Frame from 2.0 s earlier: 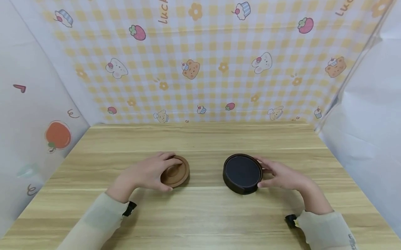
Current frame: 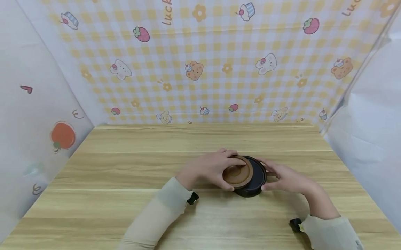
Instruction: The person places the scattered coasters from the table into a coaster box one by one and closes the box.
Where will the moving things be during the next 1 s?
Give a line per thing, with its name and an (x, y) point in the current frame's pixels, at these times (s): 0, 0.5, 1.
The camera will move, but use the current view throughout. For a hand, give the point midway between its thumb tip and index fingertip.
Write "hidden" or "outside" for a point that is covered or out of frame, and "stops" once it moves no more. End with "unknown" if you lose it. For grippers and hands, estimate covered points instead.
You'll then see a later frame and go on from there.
round brown wooden lid: (237, 172) (245, 172) (251, 173)
left hand: (239, 178) (246, 178) (252, 179)

